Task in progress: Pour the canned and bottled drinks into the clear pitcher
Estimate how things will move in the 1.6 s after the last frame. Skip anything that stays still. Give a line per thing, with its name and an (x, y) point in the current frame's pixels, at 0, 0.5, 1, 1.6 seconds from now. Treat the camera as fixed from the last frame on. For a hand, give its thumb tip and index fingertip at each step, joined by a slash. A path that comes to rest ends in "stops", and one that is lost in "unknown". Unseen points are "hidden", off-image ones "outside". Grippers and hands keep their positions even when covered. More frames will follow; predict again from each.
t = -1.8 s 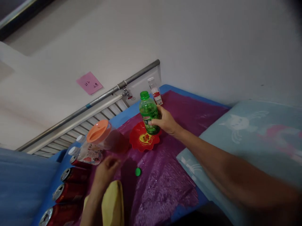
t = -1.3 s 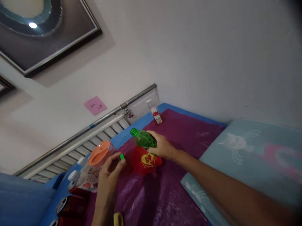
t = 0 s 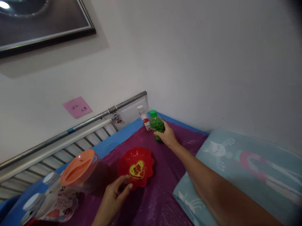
green plastic bottle: (157, 127) (156, 129) (152, 124) (152, 124)
left hand: (131, 183)/(132, 177) (126, 187)/(128, 182) unknown
right hand: (155, 132)/(157, 120) (160, 133)/(161, 123) (161, 142)/(159, 138) (163, 140)/(158, 131)

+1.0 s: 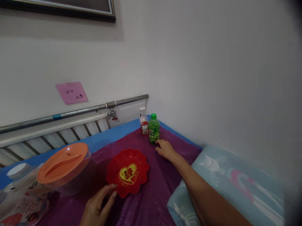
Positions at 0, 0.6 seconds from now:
right hand: (157, 148)/(155, 143) (158, 146)/(154, 136)

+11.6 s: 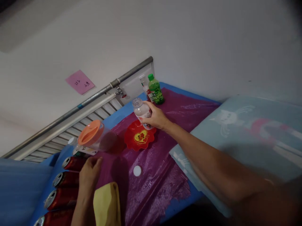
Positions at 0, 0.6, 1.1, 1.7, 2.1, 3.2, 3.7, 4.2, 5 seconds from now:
clear bottle with red fruit label: (143, 114) (138, 116) (137, 122) (151, 102) (168, 97) (166, 94) stops
white bottle cap: (137, 171) (121, 139) (126, 118) (146, 90) (166, 83) (162, 81) stops
clear bottle with yellow fruit label: (83, 149) (83, 149) (83, 149) (83, 149) (83, 149) (83, 149) (76, 155) (65, 165) (122, 146)
white bottle cap: (72, 141) (72, 141) (72, 141) (72, 141) (72, 141) (72, 141) (58, 150) (33, 166) (104, 149)
left hand: (106, 154)/(104, 155) (124, 141)/(121, 135) (129, 119)/(126, 115) (128, 125)/(123, 120) (130, 146)/(130, 142) (89, 150)/(81, 153) unknown
right hand: (142, 121)/(141, 102) (141, 126)/(136, 106) (142, 129)/(132, 111) (149, 110)/(152, 91) (165, 99)/(176, 85) unknown

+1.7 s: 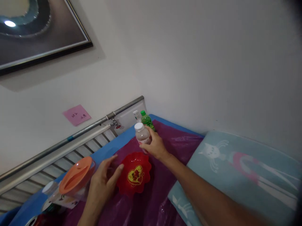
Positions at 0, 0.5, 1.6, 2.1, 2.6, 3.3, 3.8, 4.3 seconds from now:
clear pitcher with orange lid: (79, 178) (79, 178) (79, 178) (79, 178) (79, 178) (79, 178) (79, 178) (86, 178)
clear bottle with red fruit label: (143, 137) (158, 130) (156, 128) stops
white bottle cap: (139, 126) (155, 119) (151, 117) stops
clear bottle with yellow fruit label: (61, 196) (61, 196) (61, 196) (50, 210) outside (114, 194) (125, 162) (126, 161)
white bottle cap: (48, 187) (48, 187) (48, 187) (25, 205) outside (91, 200) outside outside
left hand: (121, 165)/(116, 157) (121, 190)/(121, 184) (65, 201)/(52, 208) unknown
right hand: (141, 145)/(144, 127) (156, 132)/(163, 120) unknown

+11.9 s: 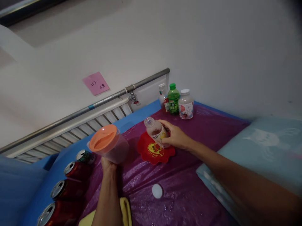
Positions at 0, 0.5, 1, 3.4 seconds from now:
clear bottle with yellow fruit label: (157, 132) (162, 127) (161, 129) (201, 112)
white bottle cap: (157, 191) (157, 191) hidden (201, 96)
right hand: (160, 141)/(155, 122) (165, 136)/(160, 115) (163, 138)/(158, 117) (202, 115)/(213, 102)

